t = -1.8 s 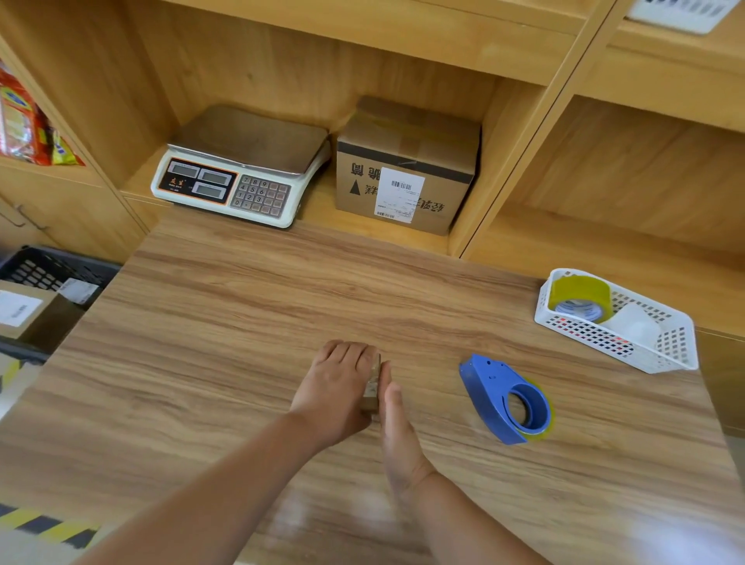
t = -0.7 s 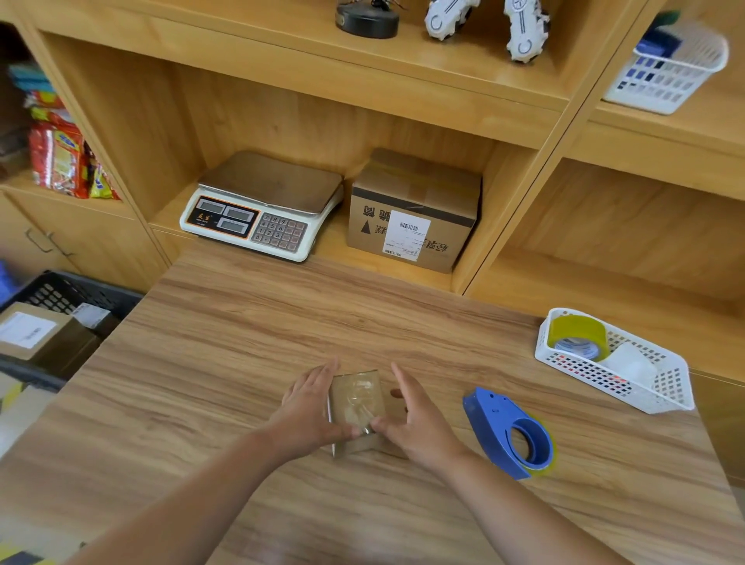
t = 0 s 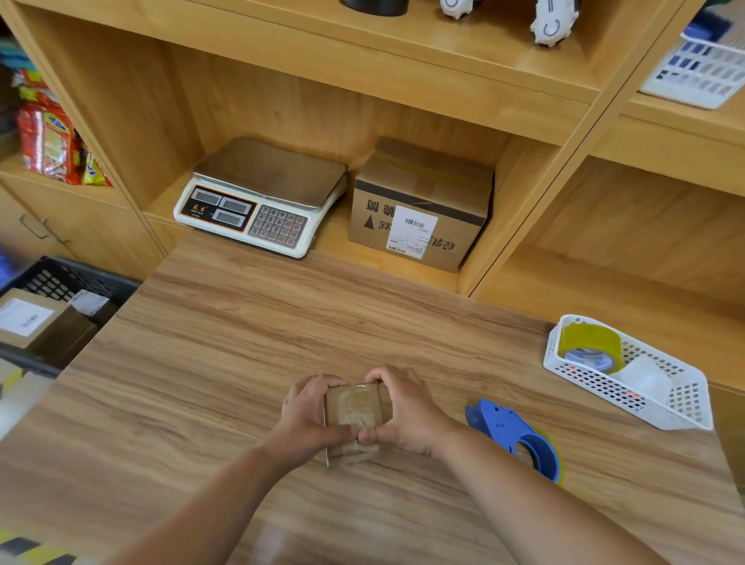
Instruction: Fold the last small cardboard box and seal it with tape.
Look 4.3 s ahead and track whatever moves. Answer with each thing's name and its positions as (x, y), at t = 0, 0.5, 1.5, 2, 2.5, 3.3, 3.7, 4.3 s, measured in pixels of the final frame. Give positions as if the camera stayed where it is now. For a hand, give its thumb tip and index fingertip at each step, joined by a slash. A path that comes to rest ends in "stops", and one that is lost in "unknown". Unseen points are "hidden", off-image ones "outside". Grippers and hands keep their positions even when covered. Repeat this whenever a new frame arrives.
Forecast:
small cardboard box with white shipping label: (354, 421) (353, 417) (351, 422) (352, 426) (353, 426) (356, 437) (364, 431) (371, 426)
left hand: (358, 434)/(351, 389) (359, 397)/(354, 381) (341, 373)/(350, 386) (349, 382)/(349, 384) (343, 375)/(356, 378) (329, 405)/(346, 405) (345, 403)/(359, 399) (358, 392)/(366, 385)
right hand: (351, 438)/(362, 379) (348, 419)/(366, 382) (347, 430)/(367, 387) (357, 379)/(375, 390) (373, 384)/(362, 382) (379, 415)/(383, 386) (382, 386)/(390, 406) (359, 437)/(398, 394)

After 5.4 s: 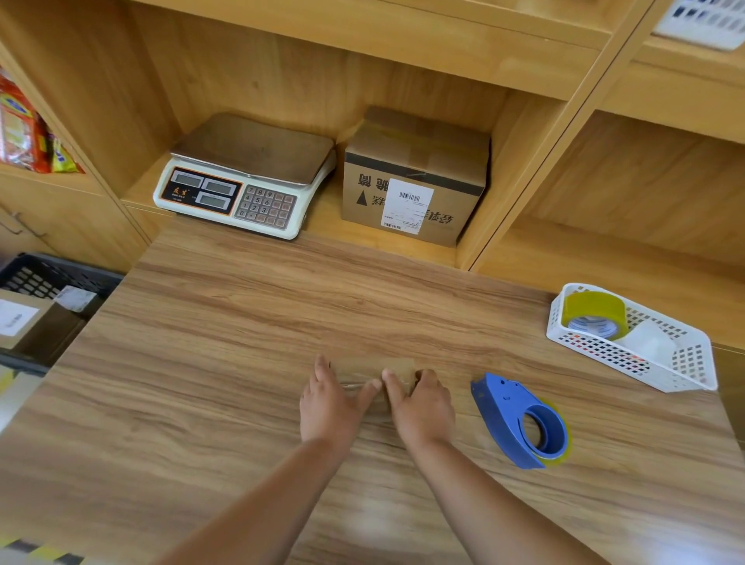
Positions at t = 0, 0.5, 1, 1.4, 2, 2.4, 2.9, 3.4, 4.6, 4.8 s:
small cardboard box with white shipping label: (374, 386) (373, 384) (372, 385) (367, 384) (371, 387) (373, 387) (375, 385) (388, 394) (374, 394) (374, 390)
left hand: (377, 376)/(315, 351) (367, 366)/(328, 360) (333, 361)/(324, 357) (329, 361)/(322, 354) (325, 365)/(325, 354) (310, 381)/(309, 369) (331, 372)/(329, 362) (381, 366)/(393, 346) (375, 397)/(381, 351) (379, 382)/(380, 351)
right hand: (388, 368)/(416, 377) (393, 366)/(408, 382) (404, 365)/(410, 376) (364, 365)/(412, 353) (409, 363)/(405, 348) (422, 376)/(416, 356) (416, 381)/(410, 359) (405, 408)/(409, 414) (367, 409)/(387, 360) (369, 395)/(388, 363)

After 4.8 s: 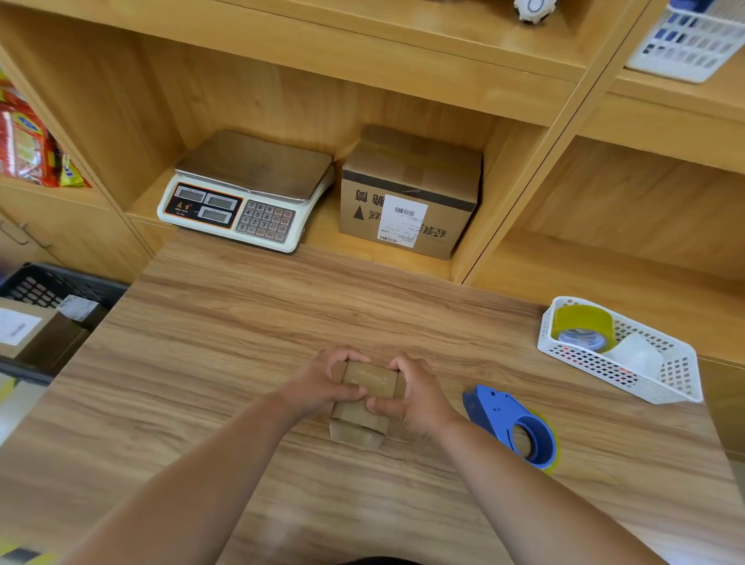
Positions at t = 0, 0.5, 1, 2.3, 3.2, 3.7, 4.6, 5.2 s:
small cardboard box with white shipping label: (365, 401) (364, 405) (362, 403) (364, 410) (358, 412) stops
left hand: (371, 393)/(372, 364) (357, 359)/(370, 364) (353, 352)/(368, 363) (361, 358)/(349, 366) (346, 451)/(336, 391) (348, 447)/(343, 395) (351, 444)/(345, 395) (349, 441)/(343, 395)
right hand: (360, 406)/(380, 375) (366, 385)/(384, 378) (348, 391)/(374, 374) (386, 376)/(383, 382) (360, 436)/(383, 399) (346, 416)/(382, 364) (333, 410)/(369, 367) (362, 362)/(377, 378)

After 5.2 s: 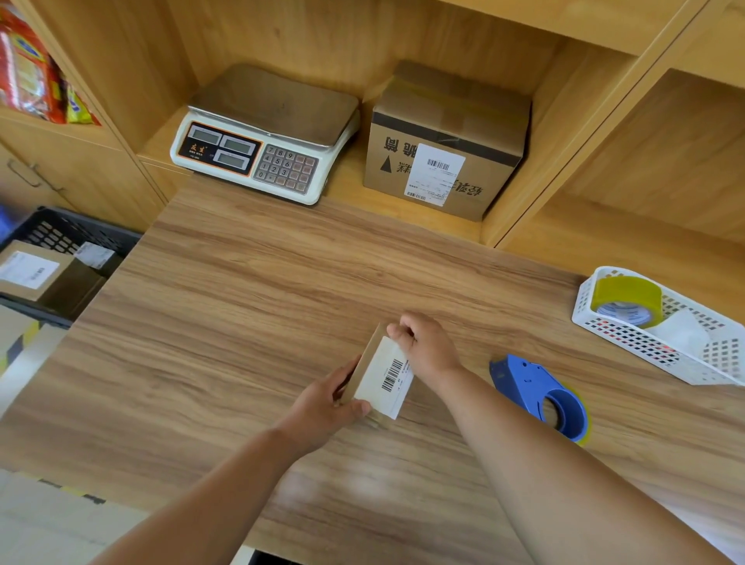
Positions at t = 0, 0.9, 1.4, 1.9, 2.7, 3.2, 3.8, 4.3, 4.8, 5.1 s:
small cardboard box with white shipping label: (383, 374) (385, 375) (386, 377) (394, 375) (390, 404) (389, 404) (391, 404) (394, 400) stops
left hand: (377, 405)/(369, 357) (387, 414)/(376, 364) (377, 401)/(372, 359) (396, 363)/(374, 312) (394, 415)/(401, 359) (397, 378)/(401, 362) (383, 356)/(399, 361) (379, 353)/(392, 360) stops
right hand: (390, 325)/(407, 342) (408, 319)/(396, 333) (394, 345)/(403, 330) (386, 378)/(397, 348) (386, 419)/(406, 358) (398, 389)/(410, 376) (390, 376)/(398, 367) (407, 348)/(410, 368) (397, 352)/(403, 367) (412, 352)/(405, 369)

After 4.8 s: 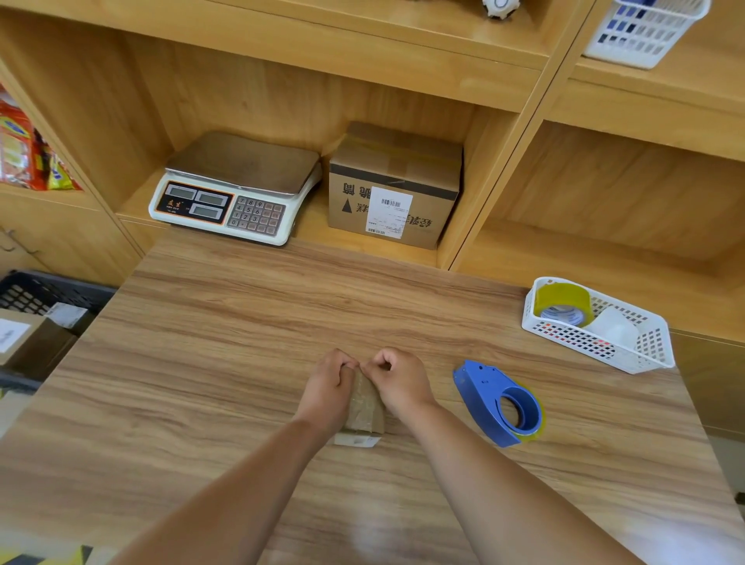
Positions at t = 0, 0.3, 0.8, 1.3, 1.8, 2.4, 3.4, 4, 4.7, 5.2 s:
small cardboard box with white shipping label: (362, 405) (364, 406) (364, 407) (360, 408) (357, 406) (359, 393) (341, 373) (338, 373) (350, 389) (354, 401)
left hand: (346, 363)/(355, 371) (345, 361)/(358, 367) (343, 361)/(358, 359) (350, 361)/(361, 361) (360, 398)/(359, 373) (351, 410)/(347, 378) (342, 397)/(317, 359) (330, 387)/(324, 357) (336, 402)/(314, 380) (325, 425)/(308, 386)
right hand: (361, 362)/(367, 375) (374, 361)/(369, 377) (350, 382)/(367, 371) (350, 424)/(362, 369) (362, 394)/(365, 372) (356, 415)/(375, 403) (331, 376)/(378, 338) (347, 351)/(370, 357) (375, 373)/(384, 367) (388, 415)/(390, 398)

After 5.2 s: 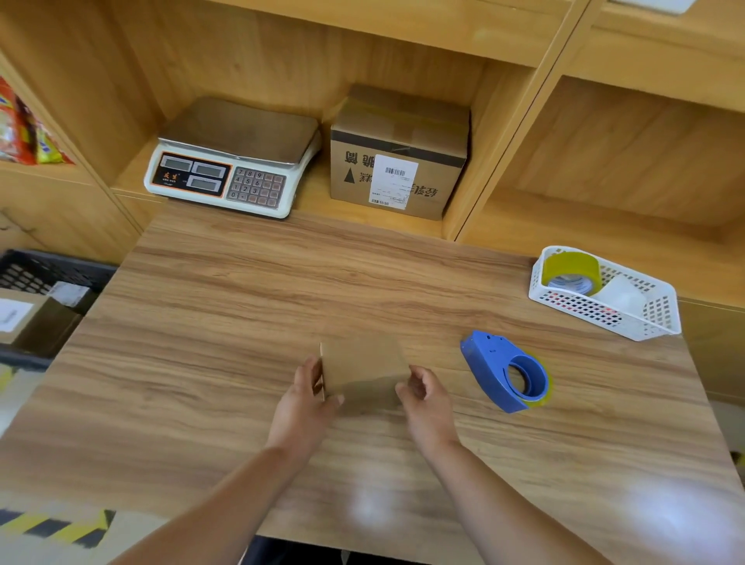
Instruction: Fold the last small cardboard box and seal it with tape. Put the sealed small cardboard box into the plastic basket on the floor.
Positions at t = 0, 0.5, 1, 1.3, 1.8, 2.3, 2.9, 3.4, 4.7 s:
small cardboard box with white shipping label: (364, 372) (371, 387) (357, 371) (357, 366) (305, 397) (19, 541) outside outside outside
left hand: (337, 395)/(319, 357) (343, 409)/(345, 381) (326, 381)/(325, 384) (327, 374)/(328, 370) (284, 450)/(275, 411) outside outside outside outside
right hand: (398, 384)/(400, 368) (400, 396)/(406, 360) (391, 390)/(386, 352) (388, 382)/(390, 355) (334, 419)/(331, 374) (97, 525)/(89, 464) outside outside outside

